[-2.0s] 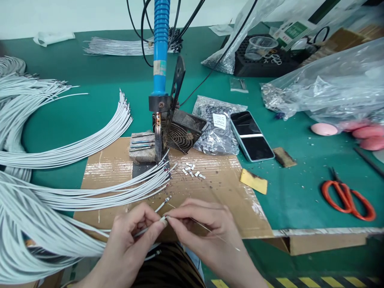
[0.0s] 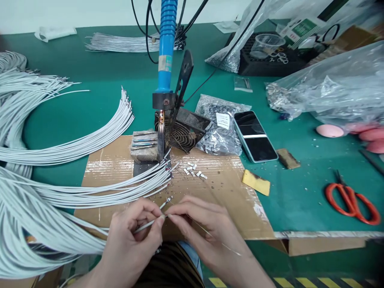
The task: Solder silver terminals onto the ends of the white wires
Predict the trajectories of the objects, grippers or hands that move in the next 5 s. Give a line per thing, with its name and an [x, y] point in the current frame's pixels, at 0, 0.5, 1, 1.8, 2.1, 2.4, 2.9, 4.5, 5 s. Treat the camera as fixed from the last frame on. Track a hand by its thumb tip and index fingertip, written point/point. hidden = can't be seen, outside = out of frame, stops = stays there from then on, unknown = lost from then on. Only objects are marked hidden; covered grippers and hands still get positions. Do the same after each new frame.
red-handled scissors: [348, 198] hidden hidden [159, 269] [161, 267] [164, 266] [167, 265] [329, 193] [329, 193]
thin solder wire: [210, 234] hidden hidden [198, 255] [201, 259] [201, 260] [202, 262] hidden [196, 246]
white wire: [144, 226] [142, 217] [125, 230] [121, 241] [122, 241] [123, 241] [123, 242] [130, 211] [138, 224]
left hand: [166, 217]/[162, 224] [159, 206]/[151, 211] [143, 214]/[144, 223] [133, 235]/[140, 239] [134, 234]/[140, 237] [135, 235]/[141, 239] [136, 235]/[140, 240] [148, 197]/[143, 207] [164, 214]/[155, 219]
right hand: [173, 213]/[163, 221] [294, 179]/[292, 186] unknown

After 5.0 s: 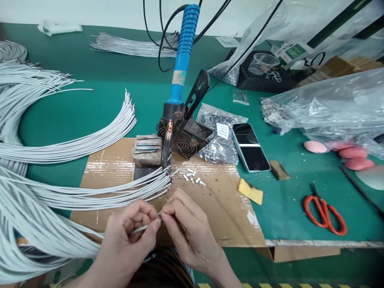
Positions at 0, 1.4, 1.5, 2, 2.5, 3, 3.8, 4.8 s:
thin solder wire: [198, 253] [196, 236] [196, 239] [209, 239] [218, 240] [219, 224] [216, 225] [191, 201]
white wire: [140, 229] [137, 219] [138, 221] [135, 217] [139, 209] [142, 212] [144, 212] [141, 196]
small silver terminal: [192, 204] [192, 204] [192, 204] [192, 204] [185, 205] [176, 203] [168, 208] [165, 189]
left hand: [166, 219]/[157, 225] [153, 207]/[154, 213] [153, 206]/[153, 213] [156, 206]/[149, 215] [160, 200]/[155, 204] [163, 207]/[158, 209] [165, 208]/[160, 216] [159, 190]/[156, 194]
right hand: [166, 211]/[165, 228] [160, 209]/[152, 210] [161, 209]/[153, 211] [183, 212]/[176, 211] [190, 203]/[190, 210] [177, 202]/[177, 202] [169, 206]/[166, 205] [195, 195]/[189, 205]

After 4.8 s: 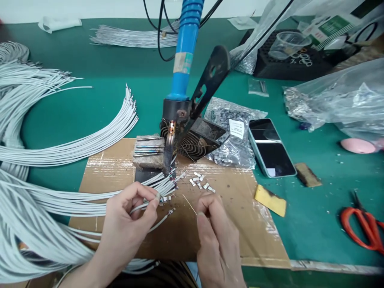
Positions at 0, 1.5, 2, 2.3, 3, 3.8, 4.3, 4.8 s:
thin solder wire: [197, 214] [203, 215] stops
white wire: [139, 207] [143, 189] stops
small silver terminal: [167, 198] [167, 178] stops
left hand: [160, 200]/[156, 206] [159, 180]/[159, 187] stops
right hand: [202, 208]/[195, 219] [177, 189]/[182, 201] [179, 186]/[184, 198] [179, 185]/[182, 198] [177, 187]/[182, 199] [176, 185]/[180, 198] stops

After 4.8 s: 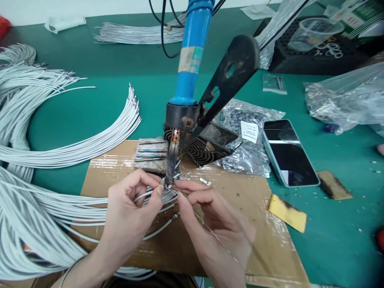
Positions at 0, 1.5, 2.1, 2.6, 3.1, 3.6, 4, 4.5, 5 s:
thin solder wire: [213, 234] [213, 233] [210, 234] [211, 235] [224, 234] [244, 243] [256, 249] hidden hidden
white wire: [143, 195] [144, 197] [143, 198] [143, 199] [144, 203] [157, 258] [158, 270] outside hidden
white wire with soldered terminal: [161, 228] [161, 228] [161, 228] [161, 228] [161, 228] [161, 228] [158, 255] [143, 284] hidden
small silver terminal: [171, 186] [172, 187] [170, 188] [170, 188] [174, 193] [190, 249] [187, 262] outside hidden
small silver terminal: hidden hidden hidden hidden hidden hidden [210, 193] [213, 195] [234, 204]
left hand: [162, 186]/[161, 193] [164, 189]/[162, 195] [162, 189]/[161, 195] [164, 188]/[163, 196] [163, 193]/[161, 200] [167, 251]/[172, 259] [134, 259]/[139, 263] [116, 229]/[120, 218] unknown
right hand: [180, 196]/[183, 209] [180, 194]/[181, 207] [179, 193]/[179, 205] [178, 192]/[177, 204] [198, 192]/[199, 199] [271, 214]/[244, 209] [213, 195]/[214, 194] [218, 197]/[215, 198] [240, 197]/[237, 204]

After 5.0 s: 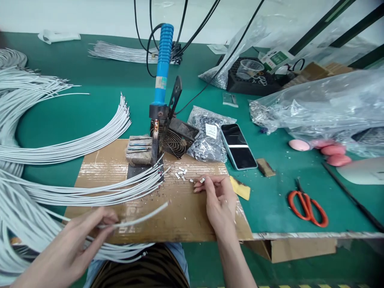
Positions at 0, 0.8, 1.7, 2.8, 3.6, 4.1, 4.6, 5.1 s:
thin solder wire: hidden [196, 211] [192, 224] [200, 225] [184, 232] [196, 227] stops
white wire: hidden [136, 198] [135, 211] [136, 216] [134, 217] [135, 218] [136, 215] [137, 219]
small silver terminal: [202, 181] [166, 197] [155, 205] [158, 208] [152, 212] [157, 212] stops
right hand: [205, 174]/[205, 182] [166, 192]/[166, 195] [156, 204]/[150, 203] [158, 208]/[152, 211] [153, 205]/[147, 207] [155, 205]/[151, 209] [158, 213]/[149, 207] [158, 207]/[150, 206]

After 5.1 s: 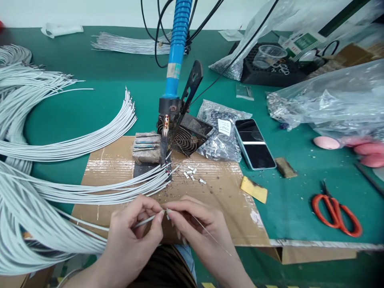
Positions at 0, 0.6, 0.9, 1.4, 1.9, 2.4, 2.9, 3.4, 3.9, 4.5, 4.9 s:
thin solder wire: [209, 234] [211, 230] [208, 235] [213, 233] [218, 247] [220, 225] [210, 225] [212, 225] [202, 216] [192, 207] [195, 199]
white wire: [145, 222] [139, 220] [139, 220] [140, 220] [144, 221] [140, 217] [142, 214] [144, 213] [145, 206] [141, 188] [144, 180]
small silver terminal: [168, 215] [169, 212] [167, 216] [172, 210] [175, 207] [177, 205] [167, 208] [168, 208] [171, 200] [163, 177] [165, 171]
left hand: [160, 211]/[161, 218] [164, 210]/[156, 213] [162, 209]/[156, 213] [161, 212]/[158, 215] [160, 214]/[160, 223] [162, 209]/[158, 211] [164, 210]/[161, 213] [166, 208]/[162, 213] [165, 201]/[160, 206] [156, 181]/[154, 185] [159, 172]/[157, 177]
right hand: [167, 211]/[158, 209] [169, 208]/[165, 207] [166, 213]/[161, 210] [174, 207]/[165, 204] [171, 214]/[163, 220] [178, 199]/[177, 200] [167, 204]/[165, 206] [168, 205]/[165, 204] [184, 193]/[168, 188] [175, 185]/[175, 195] [175, 179]/[177, 188]

